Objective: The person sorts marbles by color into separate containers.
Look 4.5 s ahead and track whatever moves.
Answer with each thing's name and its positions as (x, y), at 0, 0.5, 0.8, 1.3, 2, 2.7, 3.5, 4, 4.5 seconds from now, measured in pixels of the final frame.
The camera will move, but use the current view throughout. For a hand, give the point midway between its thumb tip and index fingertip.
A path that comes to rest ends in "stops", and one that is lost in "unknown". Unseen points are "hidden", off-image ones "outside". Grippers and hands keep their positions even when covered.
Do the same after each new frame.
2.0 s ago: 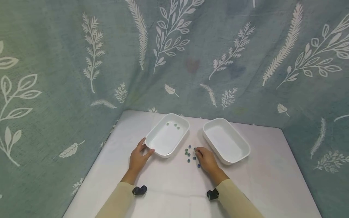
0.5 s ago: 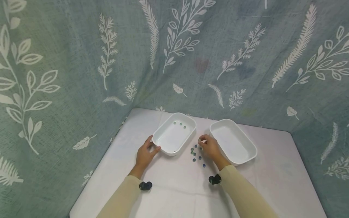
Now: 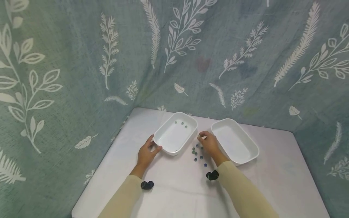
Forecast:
green glass marble: (198, 138) (197, 133) (196, 131) (195, 130) (194, 129) (186, 126) hidden hidden hidden
right hand: (192, 136) (191, 131) (189, 130) (189, 129) (189, 128) (189, 131) (195, 144) (196, 143) (192, 145)

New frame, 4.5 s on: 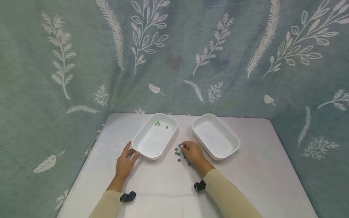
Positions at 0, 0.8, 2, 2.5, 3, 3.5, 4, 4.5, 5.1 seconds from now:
green glass marble: (176, 150) hidden (178, 144) (176, 138) (173, 134) (170, 132) (167, 130) (146, 131) (146, 131)
right hand: (174, 146) (170, 148) (173, 142) (172, 136) (170, 132) (170, 129) stops

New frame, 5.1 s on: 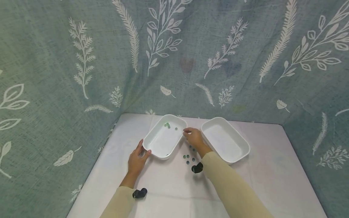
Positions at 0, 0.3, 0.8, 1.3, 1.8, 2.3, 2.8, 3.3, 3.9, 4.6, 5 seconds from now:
green glass marble: (184, 156) (184, 156) (184, 156) (184, 156) (184, 156) (184, 156) (185, 155) (187, 151) (190, 143) (189, 136) (189, 133)
right hand: (177, 131) (177, 132) (181, 140) (180, 151) (179, 155) (178, 156) (178, 154) (181, 150) (183, 142) (182, 134) (182, 131)

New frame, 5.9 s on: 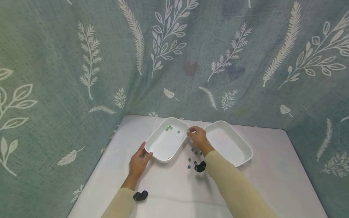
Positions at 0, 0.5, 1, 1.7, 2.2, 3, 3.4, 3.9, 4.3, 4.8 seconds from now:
green glass marble: (188, 131) (168, 145) stops
left hand: (142, 147) (142, 147) (142, 147) (142, 147) (142, 146) (142, 153) (153, 163) (164, 167) (171, 167) (175, 166)
right hand: (182, 131) (181, 131) (181, 132) (197, 137) (216, 143) (246, 154) (245, 152) (242, 152) stops

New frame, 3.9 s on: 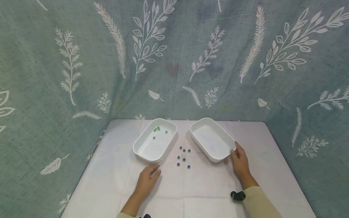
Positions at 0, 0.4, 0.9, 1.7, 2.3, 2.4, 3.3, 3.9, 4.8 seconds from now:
blue glass marble: (178, 164) (178, 164) (178, 164) (178, 164) (178, 164) (178, 164) (179, 164) (183, 160) (190, 151)
left hand: (154, 168) (161, 167) (164, 165) (168, 163) (172, 163) (173, 163) (174, 163) (177, 160) (185, 150)

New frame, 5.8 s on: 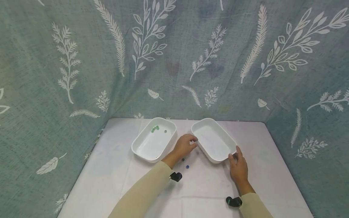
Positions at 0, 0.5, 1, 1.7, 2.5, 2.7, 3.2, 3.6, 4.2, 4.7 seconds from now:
blue glass marble: (196, 142) (199, 139) (198, 137) (201, 135) (207, 132) stops
left hand: (191, 141) (193, 139) (192, 137) (193, 137) (190, 143) (189, 146) (182, 153) (178, 154) (173, 155) (173, 157)

